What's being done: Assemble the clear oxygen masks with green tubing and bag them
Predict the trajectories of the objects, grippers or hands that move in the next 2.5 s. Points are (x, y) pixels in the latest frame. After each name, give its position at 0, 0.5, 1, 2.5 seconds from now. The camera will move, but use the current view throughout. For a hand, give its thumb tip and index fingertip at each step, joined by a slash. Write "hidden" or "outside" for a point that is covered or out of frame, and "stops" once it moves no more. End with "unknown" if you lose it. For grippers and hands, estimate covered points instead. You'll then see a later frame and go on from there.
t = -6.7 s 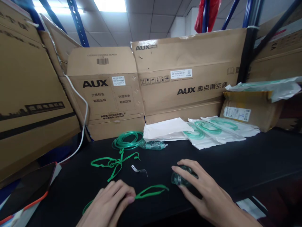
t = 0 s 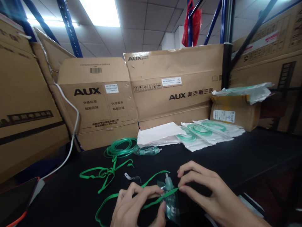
clear oxygen mask: (170, 198) hidden hidden (172, 183)
right hand: (181, 187)/(181, 194) (180, 188)/(170, 170) (166, 165)/(162, 166) (169, 186)/(171, 189)

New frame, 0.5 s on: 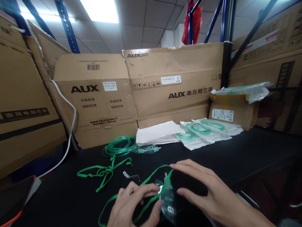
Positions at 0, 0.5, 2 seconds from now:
green elastic strap: (145, 206) (146, 200) (144, 198)
right hand: (179, 186)/(169, 168) (165, 164)/(161, 165) (168, 184)/(170, 187)

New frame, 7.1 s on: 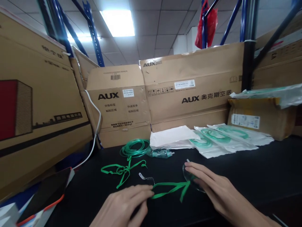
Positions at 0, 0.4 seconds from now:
left hand: (144, 201)/(156, 195) (136, 139)/(134, 138)
right hand: (199, 182)/(183, 171) (196, 185)/(184, 165)

